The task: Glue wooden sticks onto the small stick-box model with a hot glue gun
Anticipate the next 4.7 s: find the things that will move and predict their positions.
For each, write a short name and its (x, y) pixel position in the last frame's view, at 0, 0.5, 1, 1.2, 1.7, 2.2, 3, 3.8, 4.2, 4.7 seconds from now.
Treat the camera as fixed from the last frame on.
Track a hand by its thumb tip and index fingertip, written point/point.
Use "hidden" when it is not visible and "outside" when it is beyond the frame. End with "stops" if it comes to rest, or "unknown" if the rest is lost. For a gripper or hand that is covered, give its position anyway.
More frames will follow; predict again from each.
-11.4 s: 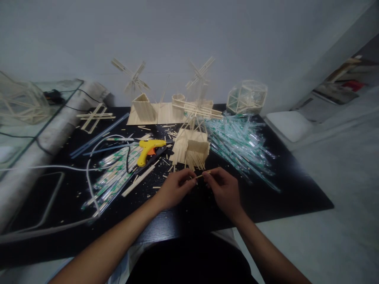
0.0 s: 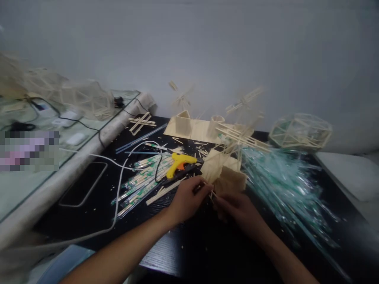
short wooden stick: (212, 192) (214, 195) (211, 194) (212, 194) (213, 194) (214, 194) (216, 188) (221, 192) (215, 185) (221, 193)
left hand: (211, 184)/(209, 192) (212, 185)/(208, 194) (211, 185)/(206, 194) (211, 185)/(206, 194) (211, 184)/(206, 192) (212, 186)/(207, 193) (209, 183)/(205, 191) (212, 194)/(208, 198) (209, 184)/(204, 195) (213, 192)/(210, 196)
right hand: (213, 197)/(215, 210) (217, 201)/(214, 206) (217, 199)/(211, 205) (217, 200)/(212, 207) (218, 201)/(212, 203) (218, 199)/(213, 210) (223, 195)/(214, 197) (227, 194)/(229, 200) (226, 197)/(225, 200) (225, 194)/(225, 204)

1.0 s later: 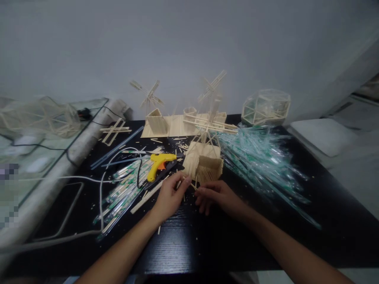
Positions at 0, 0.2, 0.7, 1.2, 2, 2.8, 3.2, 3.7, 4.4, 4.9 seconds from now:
short wooden stick: (193, 186) (193, 186) (194, 186) (195, 186) (196, 180) (202, 182) (196, 177) (202, 183) stops
left hand: (191, 178)/(189, 187) (191, 178)/(189, 187) (190, 177)/(188, 186) (192, 178)/(190, 187) (188, 176)/(188, 185) (194, 186)/(192, 191) (189, 178)/(188, 189) (195, 184)/(193, 189) (194, 185)/(198, 187) (194, 188)/(201, 186)
right hand: (197, 190)/(195, 197) (197, 191)/(196, 199) (198, 192)/(195, 195) (197, 190)/(197, 201) (201, 185)/(196, 189) (208, 182)/(211, 187) (206, 186)/(207, 189) (204, 183)/(206, 192) (206, 178)/(210, 193) (206, 179)/(212, 193)

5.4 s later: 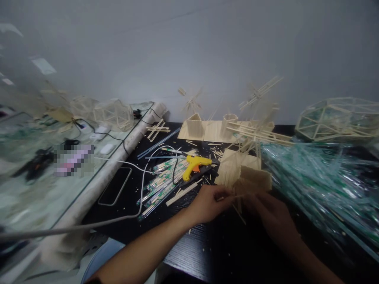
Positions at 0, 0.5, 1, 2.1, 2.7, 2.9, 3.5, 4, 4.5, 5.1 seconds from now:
short wooden stick: (238, 196) (237, 196) (237, 196) (235, 190) (233, 189) (232, 188) (236, 187) (234, 188) (231, 188) (229, 192)
left hand: (235, 199)/(236, 202) (229, 199)/(237, 199) (229, 197)/(232, 197) (230, 188)/(226, 193) (226, 186)/(223, 189) (224, 185)/(222, 189) (225, 179)/(219, 193) (230, 185)/(226, 188) (227, 185)/(223, 189) (222, 187)/(218, 190)
right hand: (246, 194)/(249, 208) (246, 193)/(251, 210) (246, 192)/(250, 207) (246, 192)/(244, 204) (242, 194)/(241, 206) (243, 193)/(243, 206) (247, 190)/(246, 204) (243, 193)/(243, 205) (241, 195)/(240, 207) (237, 198)/(240, 213)

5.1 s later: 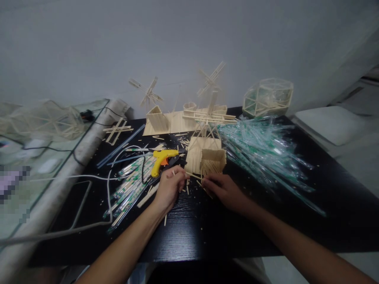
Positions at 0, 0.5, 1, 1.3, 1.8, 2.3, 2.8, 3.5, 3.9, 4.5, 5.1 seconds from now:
short wooden stick: (195, 177) (197, 173) (197, 175) (196, 177) (202, 180) (198, 176) (200, 181) (202, 184) (203, 182) (200, 182) (202, 178)
left hand: (189, 174)/(186, 177) (193, 175)/(192, 176) (191, 173)/(193, 177) (188, 173)/(191, 178) (182, 170)/(181, 183) (191, 169)/(189, 170) (200, 178)/(198, 184) (194, 170)/(197, 170) (188, 167)/(194, 164) (158, 154)/(152, 162) (166, 166)/(164, 174)
right hand: (201, 180)/(206, 193) (203, 177)/(205, 187) (203, 178)/(206, 190) (202, 181)/(205, 193) (204, 179)/(203, 189) (201, 181)/(197, 185) (199, 186)/(201, 198) (202, 179)/(202, 182) (206, 173)/(200, 171) (199, 195)/(198, 170) (201, 196)/(201, 167)

